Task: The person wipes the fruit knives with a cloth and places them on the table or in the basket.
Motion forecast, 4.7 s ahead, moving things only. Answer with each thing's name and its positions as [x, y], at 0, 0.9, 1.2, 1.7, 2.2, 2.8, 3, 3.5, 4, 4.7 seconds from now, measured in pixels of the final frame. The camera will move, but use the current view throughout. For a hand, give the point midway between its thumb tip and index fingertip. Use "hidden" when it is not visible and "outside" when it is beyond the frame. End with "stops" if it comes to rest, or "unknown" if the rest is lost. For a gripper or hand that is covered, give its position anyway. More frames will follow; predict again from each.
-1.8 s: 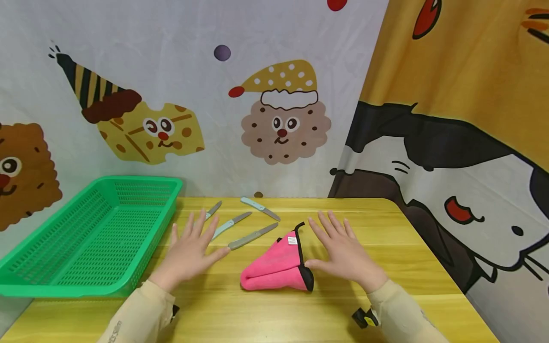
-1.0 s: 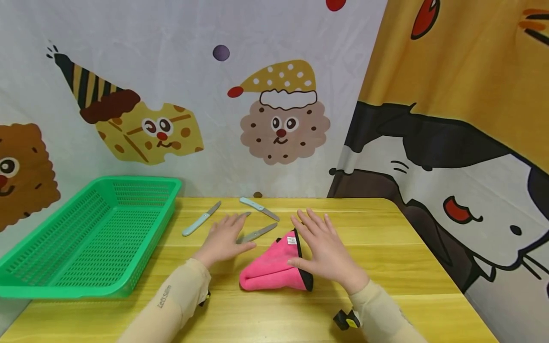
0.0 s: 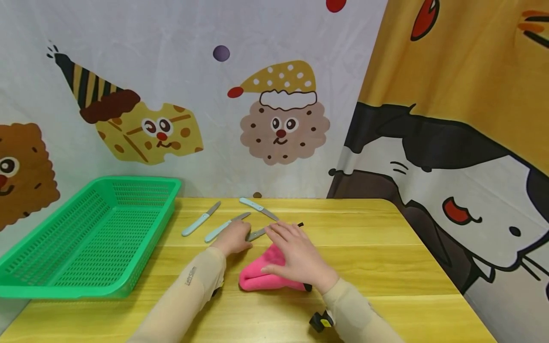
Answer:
pink cloth with black trim: [274, 265] [274, 265] [274, 265] [274, 265] [270, 272] [279, 267] [285, 259] [294, 237] [282, 244] [287, 233]
fruit knife with grey-green handle: [254, 236] [254, 225] [250, 224] [236, 228] [235, 218] [237, 208] [239, 211] [246, 215] [258, 232] [262, 233]
left hand: [251, 243] [248, 231] [248, 229] [241, 228] [235, 222] [237, 213] [239, 215] [247, 219] [263, 230] [265, 236]
right hand: [264, 249] [250, 265] [251, 270] [255, 276] [257, 276] [266, 252] [278, 237] [290, 215] [270, 220] [277, 209]

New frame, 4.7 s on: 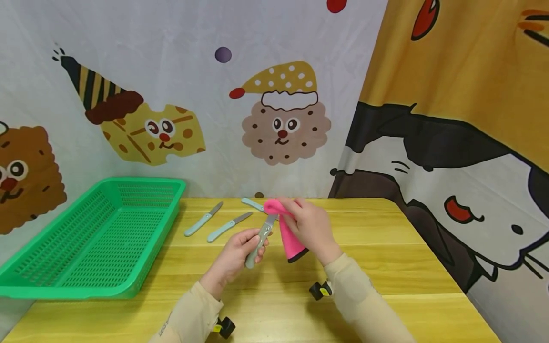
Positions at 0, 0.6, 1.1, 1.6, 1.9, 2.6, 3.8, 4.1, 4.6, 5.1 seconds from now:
pink cloth with black trim: [289, 232] [300, 215] [285, 239] [284, 243] [293, 231] [306, 223] [286, 247] [293, 234] [304, 222] [312, 224]
fruit knife with grey-green handle: [264, 232] [259, 226] [258, 225] [262, 234] [265, 233] [265, 228] [263, 235] [268, 230] [264, 227] [257, 221]
left hand: [267, 236] [261, 230] [261, 228] [266, 233] [268, 236] [266, 234] [269, 234] [269, 237] [264, 233] [256, 227]
right hand: [279, 208] [295, 192] [275, 215] [274, 219] [285, 208] [304, 199] [277, 221] [286, 208] [307, 199] [319, 199]

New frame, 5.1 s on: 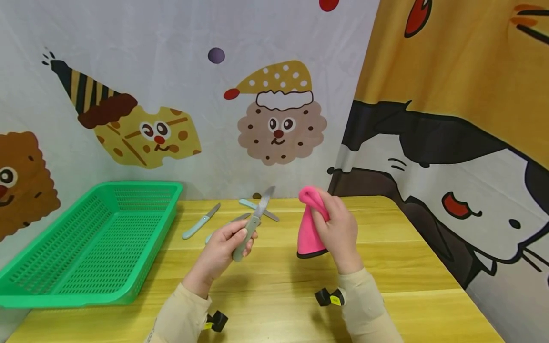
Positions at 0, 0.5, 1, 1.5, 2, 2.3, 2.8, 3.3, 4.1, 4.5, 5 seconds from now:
pink cloth with black trim: [310, 224] [312, 225] [311, 226] [300, 233] [280, 247] [282, 245] [302, 231] [306, 227] [281, 247] [291, 238] [306, 228]
fruit knife with grey-green handle: [254, 223] [250, 212] [250, 204] [257, 207] [286, 206] [288, 206] [269, 218] [266, 215] [291, 208] [269, 218] [268, 219]
left hand: [254, 228] [249, 221] [244, 212] [250, 210] [257, 224] [261, 222] [266, 220] [262, 218] [260, 223] [265, 220] [265, 220]
right hand: [316, 199] [317, 199] [317, 199] [302, 207] [275, 219] [279, 218] [305, 206] [311, 203] [277, 221] [292, 212] [311, 203]

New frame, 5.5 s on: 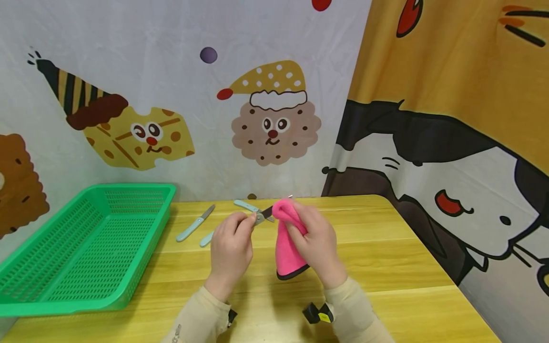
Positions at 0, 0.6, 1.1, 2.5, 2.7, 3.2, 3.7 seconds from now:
pink cloth with black trim: [286, 240] [275, 249] [284, 242] [317, 222] stops
fruit knife with grey-green handle: [260, 217] [285, 208] [266, 221] [258, 215] [254, 213] [247, 202] [233, 191]
left hand: [256, 219] [256, 227] [261, 223] [251, 219] [250, 219] [243, 207] [226, 196]
right hand: [288, 213] [271, 223] [283, 215] [325, 195] [327, 194] [330, 193] [326, 194]

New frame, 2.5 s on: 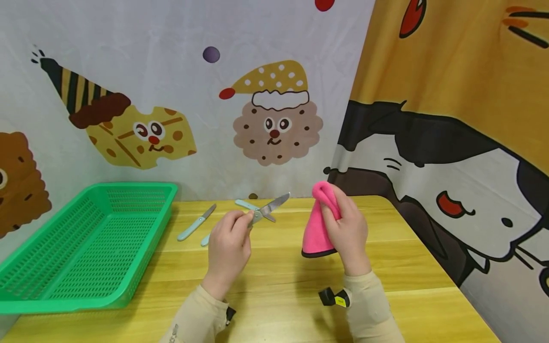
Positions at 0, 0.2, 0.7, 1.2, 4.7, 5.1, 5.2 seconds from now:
pink cloth with black trim: [318, 222] [319, 221] [322, 219] [318, 221] [331, 241] stops
fruit knife with grey-green handle: [259, 214] [255, 213] [249, 202] [233, 190] hidden [101, 250] [101, 250]
left hand: [252, 219] [251, 219] [244, 207] [227, 196] unknown
right hand: [327, 195] [329, 194] [332, 193] [328, 194] [330, 215] stops

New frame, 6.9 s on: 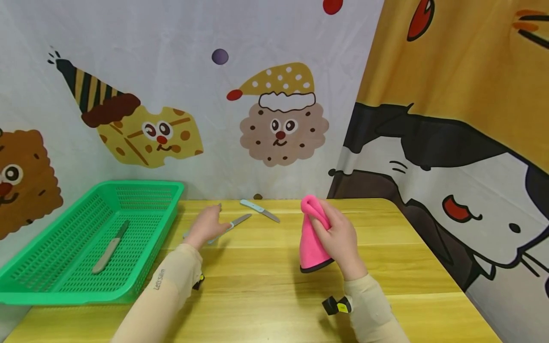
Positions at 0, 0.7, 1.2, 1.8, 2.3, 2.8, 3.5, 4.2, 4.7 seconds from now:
pink cloth with black trim: [311, 236] [302, 239] [293, 241] [293, 241] [294, 239] [289, 244] [285, 249] [302, 226] [293, 240]
fruit knife with light blue handle: [232, 225] [230, 226] [231, 226] [242, 214] [250, 211] [264, 223] [264, 237] [269, 230] [260, 224]
left hand: [226, 216] [227, 232] [223, 233] [238, 221] [253, 216] [266, 229] [267, 242] [268, 240] [262, 233]
right hand: [313, 210] [301, 211] [290, 214] [292, 214] [294, 212] [286, 218] [277, 225] [300, 202] [291, 214]

